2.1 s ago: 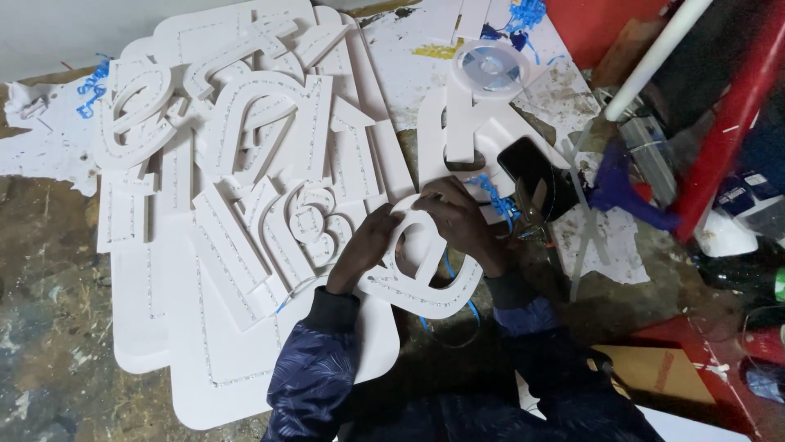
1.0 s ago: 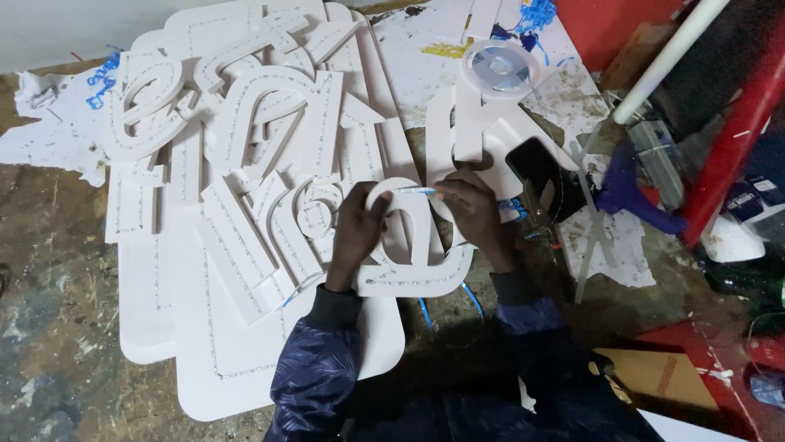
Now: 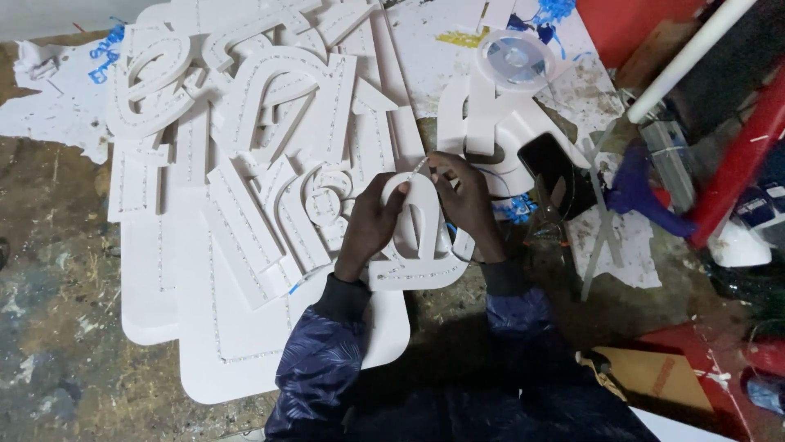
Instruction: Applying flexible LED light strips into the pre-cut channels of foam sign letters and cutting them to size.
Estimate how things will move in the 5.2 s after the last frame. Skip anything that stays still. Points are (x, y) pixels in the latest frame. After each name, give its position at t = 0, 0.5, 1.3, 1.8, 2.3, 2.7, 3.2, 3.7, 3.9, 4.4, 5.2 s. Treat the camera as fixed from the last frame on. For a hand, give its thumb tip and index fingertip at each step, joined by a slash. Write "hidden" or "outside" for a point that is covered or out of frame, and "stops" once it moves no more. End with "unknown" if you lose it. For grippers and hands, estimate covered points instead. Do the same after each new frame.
white foam letter a: (420, 236) (425, 241) (404, 221) (430, 234) (427, 236) (429, 239) (425, 245) (420, 241) (422, 251) (423, 247) (415, 245)
white LED strip with blue backing: (421, 168) (426, 173) (455, 138) (422, 165) (418, 175) (423, 184) (414, 186) (413, 185) (412, 198) (417, 198) (417, 208)
left hand: (405, 180)/(403, 176) (407, 180)/(415, 172) (358, 164)/(362, 159) (401, 174)/(418, 174) (398, 175)/(401, 175) (397, 176)/(401, 186) (405, 175)/(395, 188) (396, 185)/(386, 183) (408, 193)/(399, 189) (401, 193)/(388, 187) (412, 201)/(395, 191)
right hand: (434, 173)/(427, 154) (439, 176)/(427, 152) (544, 133)/(548, 122) (437, 168)/(422, 143) (438, 175)/(424, 173) (443, 189)/(421, 190) (437, 197)/(415, 198) (430, 200)/(416, 191) (426, 209)/(417, 207) (438, 211)/(427, 208) (431, 223)/(418, 220)

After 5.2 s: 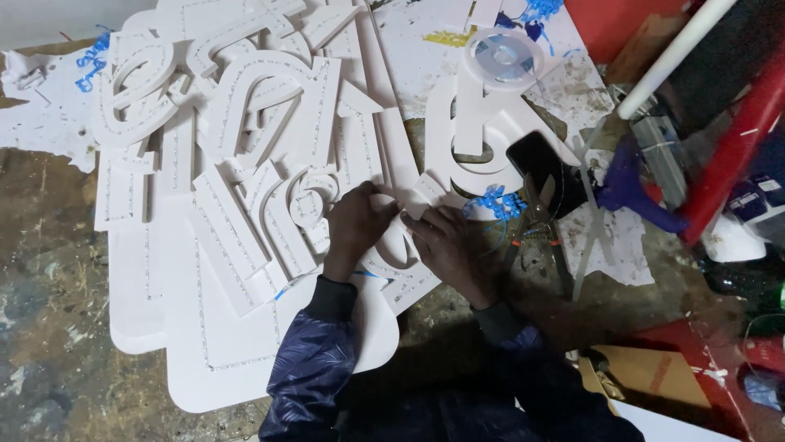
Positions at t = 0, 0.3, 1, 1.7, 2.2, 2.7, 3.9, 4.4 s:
white foam letter a: (402, 249) (402, 241) (404, 226) (406, 226) (412, 228) (401, 208) (413, 202) (415, 212)
white LED strip with blue backing: (404, 212) (407, 214) (415, 215) (411, 224) (418, 235) (434, 205) (457, 190) (448, 191)
left hand: (399, 205)/(382, 196) (396, 198)/(376, 193) (399, 200)/(370, 187) (389, 207)/(376, 168) (407, 232)/(411, 216) (402, 222)/(399, 197) (432, 195)/(409, 206) (422, 208)/(426, 209)
right hand: (417, 227)/(404, 225) (422, 232)/(411, 228) (431, 232)/(424, 229) (435, 248)/(415, 236) (438, 252)/(425, 246) (457, 221)/(447, 211) (493, 209)/(479, 194) (463, 192)/(464, 182)

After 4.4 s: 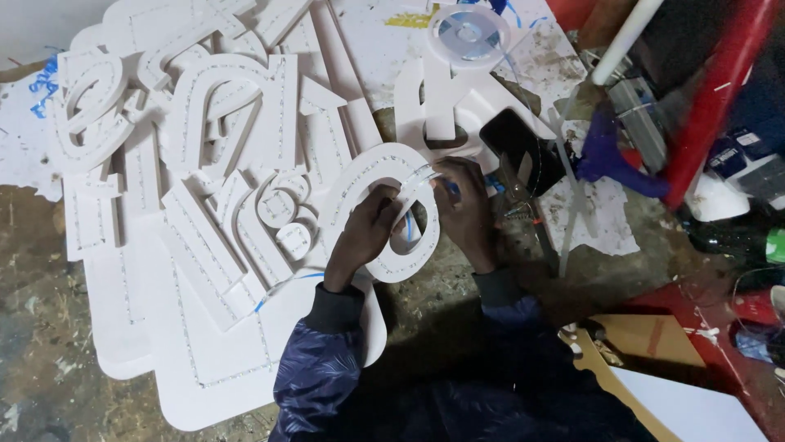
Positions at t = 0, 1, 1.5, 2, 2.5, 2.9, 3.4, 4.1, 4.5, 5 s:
white foam letter a: (389, 206) (391, 210) (377, 204) (379, 200) (381, 201) (380, 206) (371, 205) (362, 202) stops
metal snips with orange-trimmed dark handles: (515, 200) (515, 200) (515, 200) (515, 200) (512, 218) (481, 203) (447, 223) (430, 213) stops
left hand: (395, 201)/(401, 201) (400, 206)/(399, 194) (409, 200)/(407, 192) (406, 194)/(407, 191) (401, 196)/(399, 190) (399, 195)/(397, 188) stops
right hand: (435, 180)/(434, 170) (433, 186)/(427, 184) (428, 191)/(419, 187) (425, 201)/(414, 194) (473, 256)/(527, 200) (485, 254)/(497, 206) (465, 264)/(441, 213) (437, 241)/(428, 209) (435, 241)/(424, 213) (434, 240)/(420, 213)

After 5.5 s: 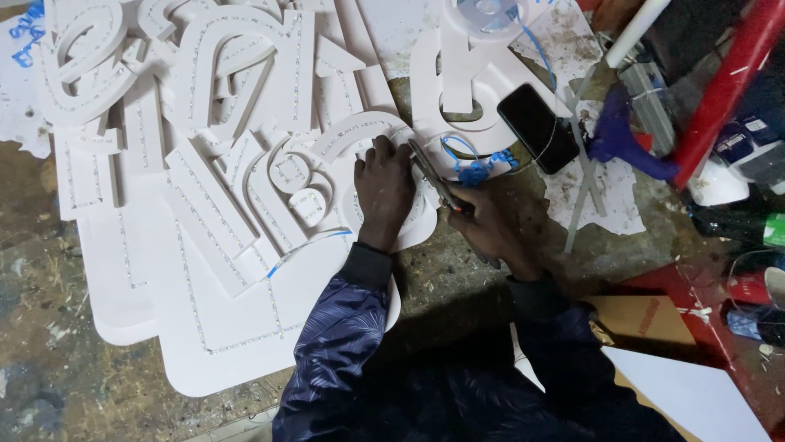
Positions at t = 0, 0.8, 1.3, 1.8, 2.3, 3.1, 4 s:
metal snips with orange-trimmed dark handles: (439, 188) (473, 174) (505, 174) stops
white LED strip with blue backing: (426, 145) (423, 144) (415, 148) (410, 143) (412, 150) (411, 153) (401, 144)
left hand: (409, 162)/(408, 159) (409, 160)/(408, 153) (401, 166)/(400, 155) (406, 165)/(403, 158) (405, 162)/(403, 159) (407, 168)/(400, 162) (390, 163)/(393, 158)
right hand: (442, 219)/(435, 193) (470, 214)/(473, 177) (426, 160)/(418, 150) (420, 150)/(416, 145) (415, 152)/(417, 153) (417, 169)/(409, 168) (425, 180)/(408, 161)

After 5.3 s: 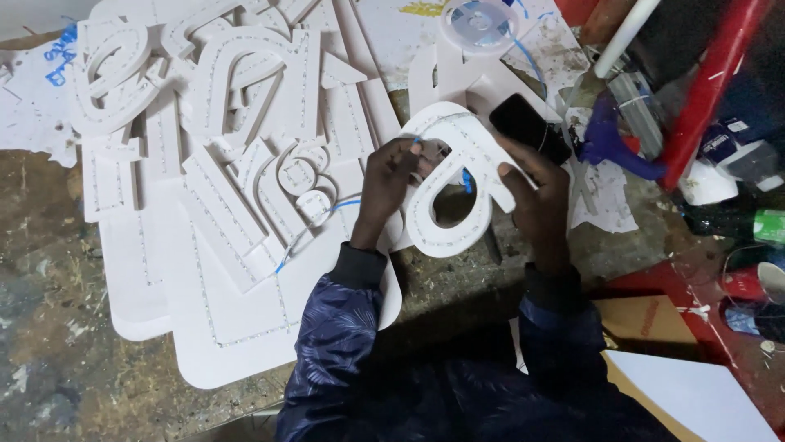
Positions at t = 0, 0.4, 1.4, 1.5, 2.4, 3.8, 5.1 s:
white foam letter a: (456, 176) (476, 186) (270, 106) stops
white LED strip with blue backing: (429, 126) (393, 131) (388, 131) (395, 141) (461, 179) (428, 164) (423, 163)
left hand: (416, 145)/(426, 142) (388, 145)/(399, 146) (386, 142)/(394, 139) (394, 143)/(401, 139) (419, 181)/(429, 171) (350, 136)/(353, 149) (380, 120)/(401, 127)
right hand: (498, 168)/(495, 141) (534, 160)/(516, 135) (413, 115)/(409, 63) (399, 130)/(401, 86) (525, 137)/(519, 129) (563, 131)/(558, 112) (458, 169)/(449, 159)

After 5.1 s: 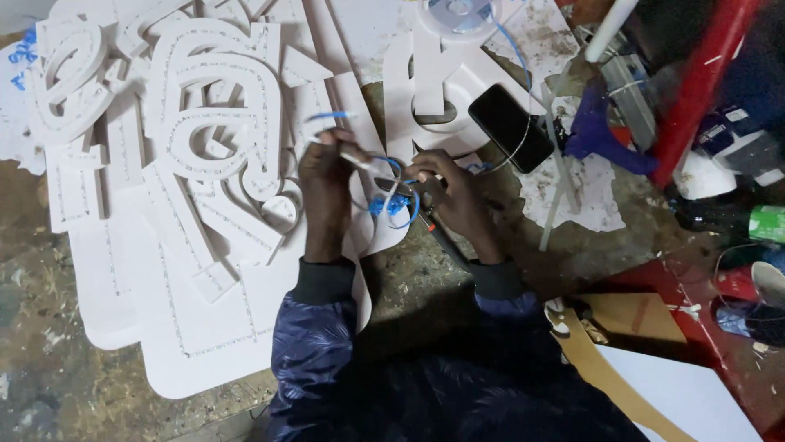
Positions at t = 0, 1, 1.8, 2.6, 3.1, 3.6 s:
metal snips with orange-trimmed dark handles: (423, 211) (424, 235) (436, 230) (395, 223) stops
white LED strip with blue backing: (378, 172) (385, 193) (364, 175) (367, 187) (376, 176) (381, 177)
left hand: (325, 131)/(350, 136) (369, 199)/(370, 191) (338, 168)/(335, 177) (350, 176)/(359, 167) (359, 172)/(358, 172) (280, 158)/(283, 167)
right hand: (418, 175)/(408, 165) (427, 229)/(421, 175) (456, 241)/(439, 198) (378, 178)/(377, 188) (399, 174)/(396, 180) (470, 170)/(465, 170)

